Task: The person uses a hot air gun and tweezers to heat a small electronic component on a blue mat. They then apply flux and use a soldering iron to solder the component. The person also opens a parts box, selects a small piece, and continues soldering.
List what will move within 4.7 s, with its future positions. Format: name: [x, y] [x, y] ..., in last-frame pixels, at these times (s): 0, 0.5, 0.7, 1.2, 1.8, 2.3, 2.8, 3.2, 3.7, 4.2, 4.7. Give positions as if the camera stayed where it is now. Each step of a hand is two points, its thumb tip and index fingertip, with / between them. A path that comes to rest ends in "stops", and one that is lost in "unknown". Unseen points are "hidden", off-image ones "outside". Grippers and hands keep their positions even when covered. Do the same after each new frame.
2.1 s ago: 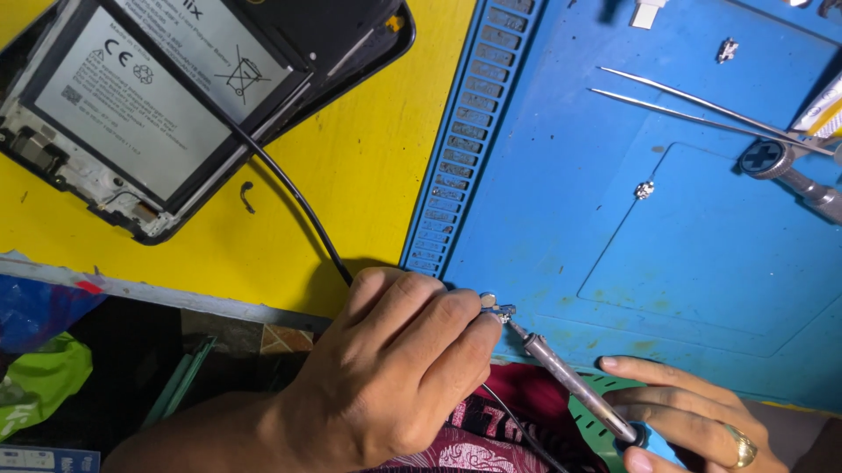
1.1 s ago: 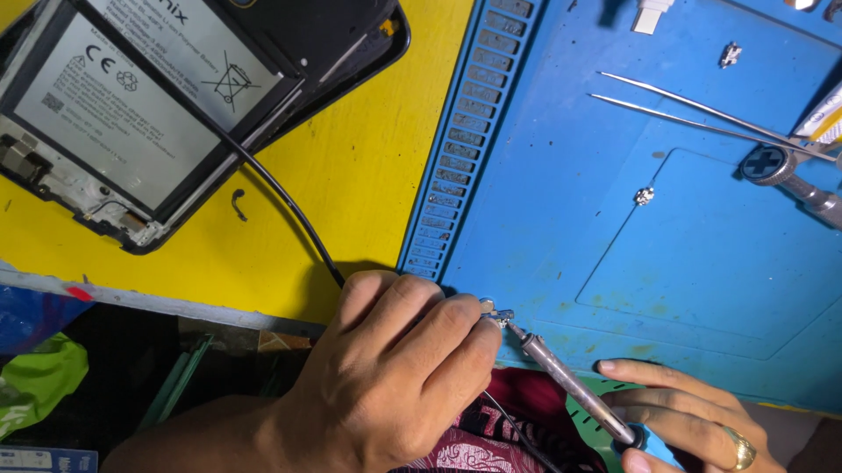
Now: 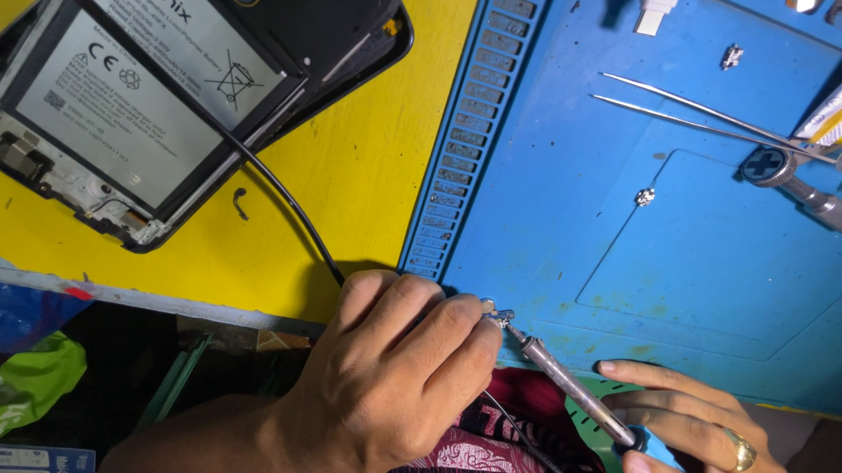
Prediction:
soldering iron with blue handle: [629, 439] [638, 442] [639, 442] [641, 439] [639, 438] [646, 438] [653, 433] [671, 442] [703, 465] outside outside
small charging-port circuit board: [496, 315] [495, 316] [495, 316] [489, 321] [488, 321] [494, 324] [510, 322] [515, 338] [516, 344] hidden hidden
left hand: [493, 323]/[480, 335] [489, 322]/[475, 340] [491, 321]/[475, 341] [481, 337]/[475, 342] [472, 333]/[469, 352] [480, 335]/[477, 334] [482, 324]/[499, 305] [544, 380]/[527, 353] [484, 356]/[507, 333] [520, 347]/[504, 392] [530, 352]/[488, 403]
right hand: [626, 438]/[606, 413] [633, 446]/[611, 414] [633, 447]/[610, 414] [631, 446]/[613, 419] [631, 442]/[609, 414] [647, 443]/[629, 412] [654, 441]/[640, 413] outside/[681, 446] outside/[711, 466] outside outside

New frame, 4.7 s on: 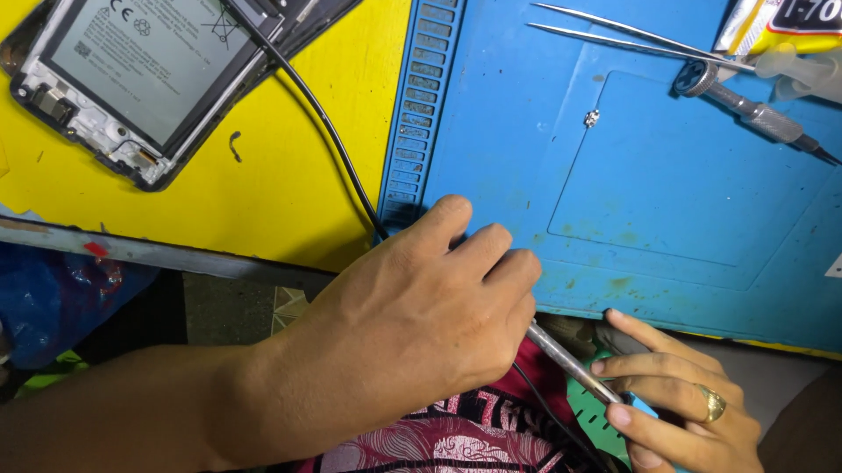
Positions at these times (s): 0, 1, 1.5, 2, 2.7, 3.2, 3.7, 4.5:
soldering iron with blue handle: [622, 403] [611, 404] [607, 402] [604, 405] [599, 404] [594, 406] [593, 408] [600, 408]
left hand: [502, 265]/[467, 318] [545, 301]/[523, 353] [541, 309]/[522, 357] [534, 298]/[519, 355] [557, 308]/[546, 350] [554, 309]/[557, 345] [555, 317]/[558, 354] [544, 319]/[544, 365]
right hand: [630, 431]/[606, 401] [631, 440]/[597, 408] [625, 433]/[596, 410] [621, 437]/[593, 413] [614, 432]/[588, 412] [603, 443]/[582, 415] [598, 440]/[579, 414] [607, 430]/[585, 414]

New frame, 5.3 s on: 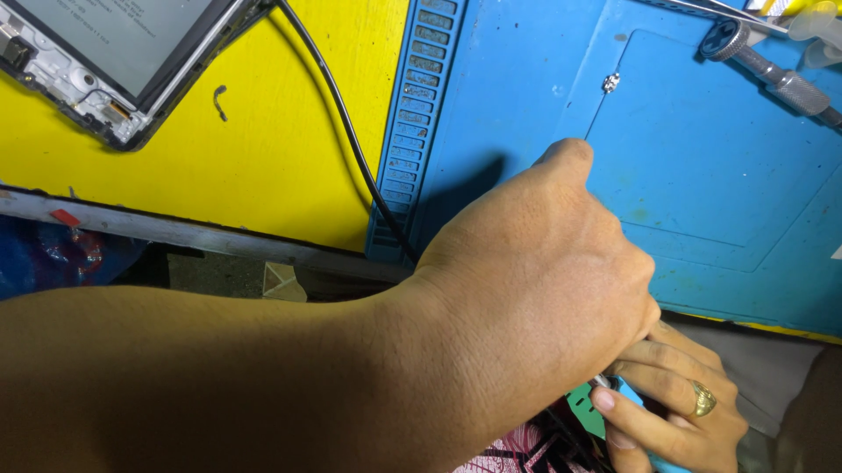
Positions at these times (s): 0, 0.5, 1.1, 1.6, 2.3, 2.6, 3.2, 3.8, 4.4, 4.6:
soldering iron with blue handle: [617, 390] [620, 388] [623, 390] [621, 389] [622, 389] [624, 389] [647, 393] [676, 379] [702, 375] [704, 373]
left hand: [571, 301]/[564, 350] [569, 296]/[561, 351] [567, 297]/[559, 353] [571, 298]/[559, 353] [574, 299]/[564, 353] [567, 294]/[561, 354] [563, 293]/[557, 350] [576, 292]/[552, 336] [574, 289]/[565, 332] [558, 284]/[553, 326]
right hand: [623, 416]/[600, 396] [622, 410]/[601, 395] [629, 416]/[604, 393] [626, 416]/[602, 396] [627, 413]/[604, 395] [628, 418]/[606, 394] [658, 428]/[638, 399] [705, 422]/[682, 381] [740, 426]/[723, 383] [741, 424]/[724, 378]

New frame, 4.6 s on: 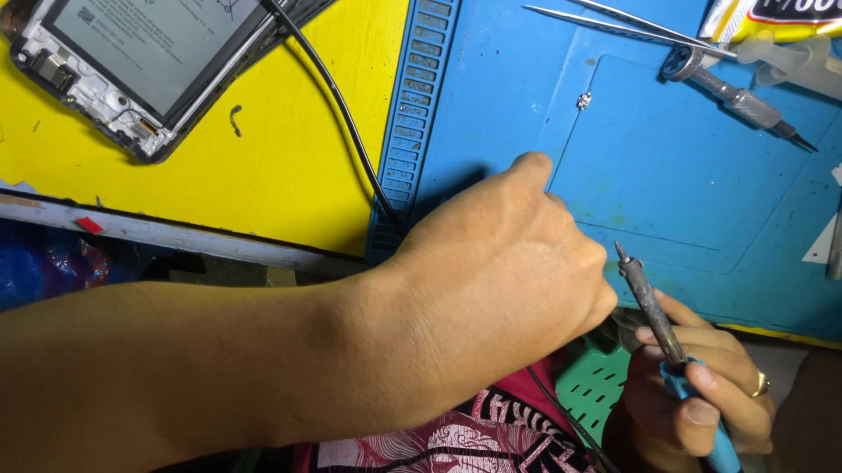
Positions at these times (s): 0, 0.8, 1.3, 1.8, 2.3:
soldering iron with blue handle: [679, 368] [681, 361] [687, 337] [734, 343] [759, 351]
small charging-port circuit board: hidden [491, 307] [513, 227] [530, 228] [530, 228]
left hand: [538, 284]/[535, 324] [484, 295]/[488, 272] [498, 268]/[520, 211] [460, 245]/[448, 228] [391, 246]/[376, 225]
right hand: [713, 414]/[698, 373] [717, 396]/[694, 358] [710, 368]/[692, 330] [732, 365]/[721, 330] [746, 363]/[750, 330]

